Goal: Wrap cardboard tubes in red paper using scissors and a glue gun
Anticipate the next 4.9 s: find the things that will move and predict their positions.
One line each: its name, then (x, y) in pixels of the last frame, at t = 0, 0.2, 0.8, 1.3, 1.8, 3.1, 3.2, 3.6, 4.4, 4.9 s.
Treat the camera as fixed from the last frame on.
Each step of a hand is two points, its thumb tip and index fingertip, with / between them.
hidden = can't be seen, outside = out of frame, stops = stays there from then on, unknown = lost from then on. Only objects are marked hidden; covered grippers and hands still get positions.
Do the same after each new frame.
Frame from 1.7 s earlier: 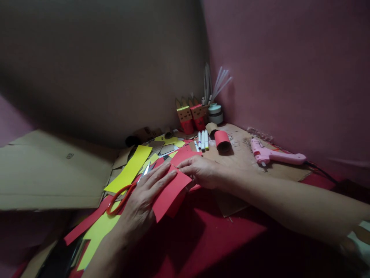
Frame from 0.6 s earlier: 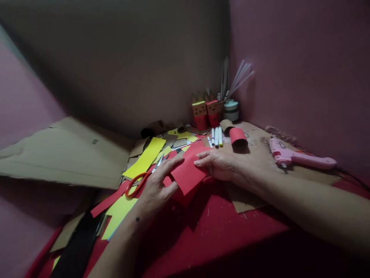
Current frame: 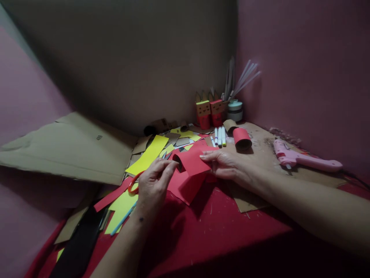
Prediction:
cardboard tube with red paper wrap: (190, 163) (188, 166) (185, 167) (186, 170) (186, 172) (186, 170) (185, 170) (186, 170) (188, 172) (187, 165)
left hand: (176, 164)/(179, 171) (182, 164)/(176, 180) (184, 167)/(177, 176) (180, 168)/(169, 178) (179, 168)/(170, 180) (180, 168)/(169, 181) (179, 168)/(166, 183) (180, 167)/(165, 186) (181, 170)/(167, 187) (176, 165)/(166, 156)
right hand: (199, 159)/(198, 154) (196, 160)/(199, 157) (195, 167)/(193, 154) (202, 159)/(186, 147) (209, 169)/(186, 164) (202, 165)/(197, 167) (203, 164)/(197, 166) (206, 166)/(198, 166) (203, 167)/(197, 164) (203, 159)/(202, 153)

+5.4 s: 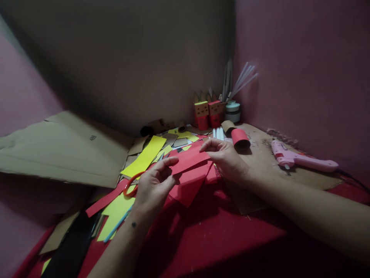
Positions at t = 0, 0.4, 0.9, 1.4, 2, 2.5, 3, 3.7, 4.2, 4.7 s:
left hand: (182, 176)/(179, 161) (177, 163)/(178, 168) (179, 162)/(175, 173) (181, 163)/(174, 173) (183, 161)/(168, 148) (185, 163)/(175, 150) (192, 167)/(176, 154) (193, 167)/(175, 152) (183, 164)/(170, 147) (187, 169)/(184, 153)
right hand: (202, 158)/(202, 151) (200, 160)/(201, 154) (195, 155)/(201, 156) (195, 156)/(203, 157) (198, 156)/(198, 139) (196, 159)/(195, 141) (193, 168)/(195, 143) (196, 166)/(190, 145) (200, 163)/(191, 144) (204, 170)/(193, 151)

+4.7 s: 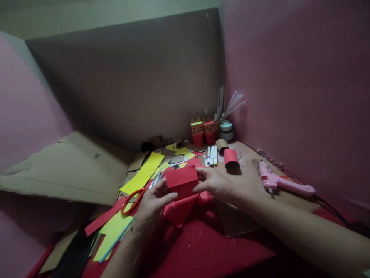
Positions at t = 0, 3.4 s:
cardboard tube with red paper wrap: (183, 181) (189, 191)
scissors with red and yellow handles: (142, 194) (143, 213)
left hand: (179, 193)/(178, 177) (121, 224)/(143, 197)
right hand: (193, 194)/(185, 176) (208, 199)/(187, 180)

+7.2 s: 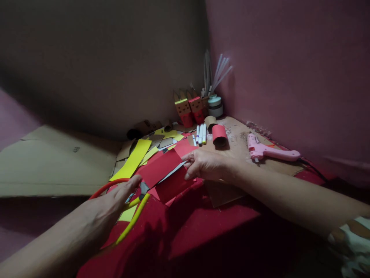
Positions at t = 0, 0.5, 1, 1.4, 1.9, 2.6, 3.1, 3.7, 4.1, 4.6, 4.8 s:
cardboard tube with red paper wrap: (172, 180) (173, 168) (171, 169) (171, 167) (171, 169) (169, 167) (163, 168) (166, 170) (167, 171) (164, 172) (164, 173)
pink glue gun: (265, 151) (265, 151) (265, 151) (265, 151) (265, 151) (265, 151) (259, 148) (234, 163) (208, 179) (182, 182) (182, 180)
right hand: (185, 181)/(179, 171) (185, 173)/(169, 157) (183, 173)/(169, 156) (184, 171)/(172, 153) (183, 171)/(172, 157) (180, 163)/(175, 143) (268, 154)/(255, 138) unknown

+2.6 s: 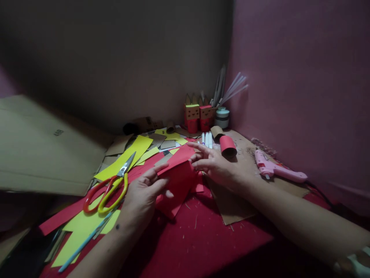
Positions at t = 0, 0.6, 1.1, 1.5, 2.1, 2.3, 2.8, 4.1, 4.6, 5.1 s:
cardboard tube with red paper wrap: (178, 170) (172, 170) (174, 173) (176, 175) (174, 176) (174, 176) (174, 177) (174, 178) (176, 177) (177, 177)
pink glue gun: (272, 168) (269, 164) (253, 176) (234, 190) (198, 191) (197, 189) hidden (199, 188) (208, 185) (217, 181)
left hand: (173, 177)/(169, 163) (168, 177)/(165, 169) (170, 181)/(169, 166) (173, 182)/(170, 164) (176, 183)/(172, 165) (177, 183)/(173, 165) (177, 184)/(174, 165) stops
right hand: (195, 168)/(187, 145) (279, 171)/(265, 154) unknown

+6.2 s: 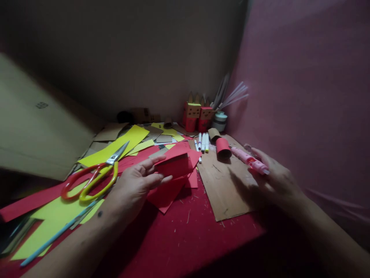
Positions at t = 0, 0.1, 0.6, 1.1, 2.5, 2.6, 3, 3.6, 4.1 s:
cardboard tube with red paper wrap: (172, 167) (172, 166) (172, 165) (177, 165) (178, 168) (178, 168) (178, 168) (174, 171) (181, 172)
pink glue gun: (250, 161) (254, 160) (253, 163) (258, 167) stops
left hand: (172, 174)/(169, 156) (172, 174)/(169, 155) (170, 174)/(168, 155) (175, 178)/(171, 158) (179, 173)/(177, 167) (182, 173)/(176, 160) (184, 174)/(169, 149) (181, 173)/(170, 151) (180, 174)/(172, 152)
right hand: (253, 168)/(250, 149) (260, 166)/(257, 149) (261, 170)/(253, 152) (190, 177)/(182, 149) (186, 170)/(192, 170) (184, 171)/(194, 167) (186, 174)/(189, 156) (182, 179)/(182, 159) (187, 177)/(187, 158)

